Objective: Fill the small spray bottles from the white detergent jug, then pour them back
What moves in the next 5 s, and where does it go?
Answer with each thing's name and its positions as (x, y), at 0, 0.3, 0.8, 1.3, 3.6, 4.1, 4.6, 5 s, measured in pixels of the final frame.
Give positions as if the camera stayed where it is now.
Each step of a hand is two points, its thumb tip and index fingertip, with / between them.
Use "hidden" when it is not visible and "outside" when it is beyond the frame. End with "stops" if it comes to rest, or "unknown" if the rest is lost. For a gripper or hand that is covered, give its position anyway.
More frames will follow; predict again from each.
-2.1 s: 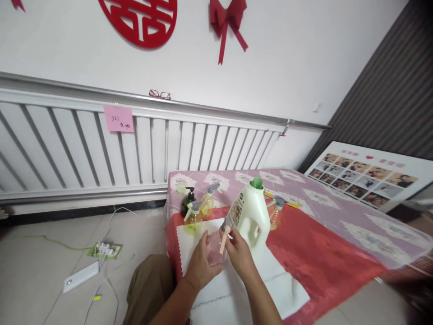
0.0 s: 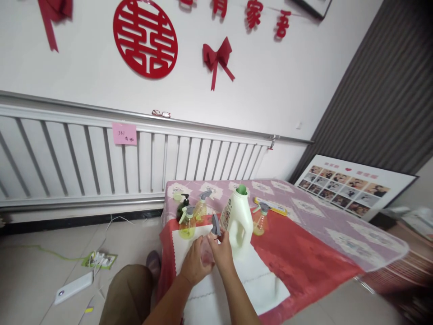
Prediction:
white detergent jug: (238, 221) (238, 221) (238, 221) (238, 221) hidden (277, 271) (274, 266) (273, 262)
grey spray head with pink trigger: (216, 225) (215, 224) (222, 212) (281, 218) hidden hidden hidden hidden
right hand: (210, 234)/(215, 229) (213, 233)/(213, 231) (219, 221)/(221, 223) (272, 227)/(275, 226) unknown

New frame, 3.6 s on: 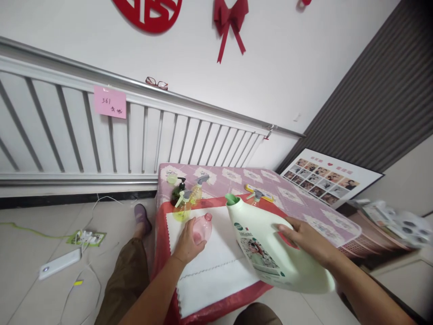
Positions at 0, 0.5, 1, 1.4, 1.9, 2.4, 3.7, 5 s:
white detergent jug: hidden (271, 254) (268, 248) (267, 245) (266, 243) (266, 242) (266, 238) (265, 237)

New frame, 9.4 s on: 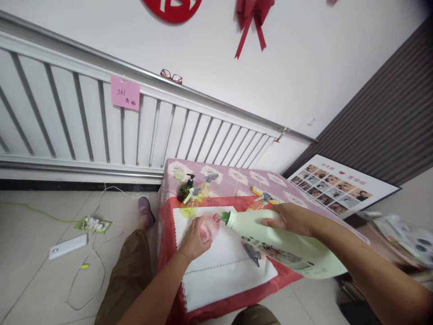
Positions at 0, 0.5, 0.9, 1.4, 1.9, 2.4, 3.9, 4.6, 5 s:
white detergent jug: (284, 244) (284, 244) (284, 244) (284, 244) (285, 244) (278, 241) (242, 203) stops
grey spray head with pink trigger: (252, 254) (252, 254) (252, 254) (252, 254) (252, 254) hidden (251, 250) (271, 199) (238, 195)
right hand: (261, 219)/(271, 222) (262, 219)/(271, 222) (262, 220)/(271, 222) (262, 219)/(271, 222) (261, 220)/(271, 222) (272, 212)/(277, 221) (264, 258)/(253, 254) (261, 204)/(260, 200) (232, 202)/(232, 199)

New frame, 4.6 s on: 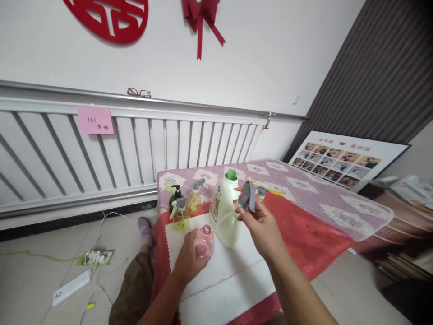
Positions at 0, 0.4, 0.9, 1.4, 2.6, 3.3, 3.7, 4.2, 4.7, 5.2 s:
grey spray head with pink trigger: (248, 196) (218, 198) (208, 214) (209, 218) (210, 224) (209, 223) (208, 223) (206, 223) (206, 225) (207, 227)
left hand: (204, 255)/(196, 229) (204, 255)/(197, 228) (205, 256)/(197, 228) (205, 256)/(197, 228) (205, 257)/(197, 230) (199, 246)/(194, 228) (211, 234)/(206, 227) (207, 234)/(207, 227) (211, 236)/(210, 230) (211, 235)/(211, 231)
right hand: (237, 205)/(238, 199) (211, 208)/(212, 204) (203, 225)/(204, 224) (202, 228)/(203, 225) (203, 232)/(206, 229) (202, 230)/(209, 229) (205, 229)/(208, 230) (203, 233)/(207, 230) (203, 232)/(206, 230) (205, 232)/(205, 227)

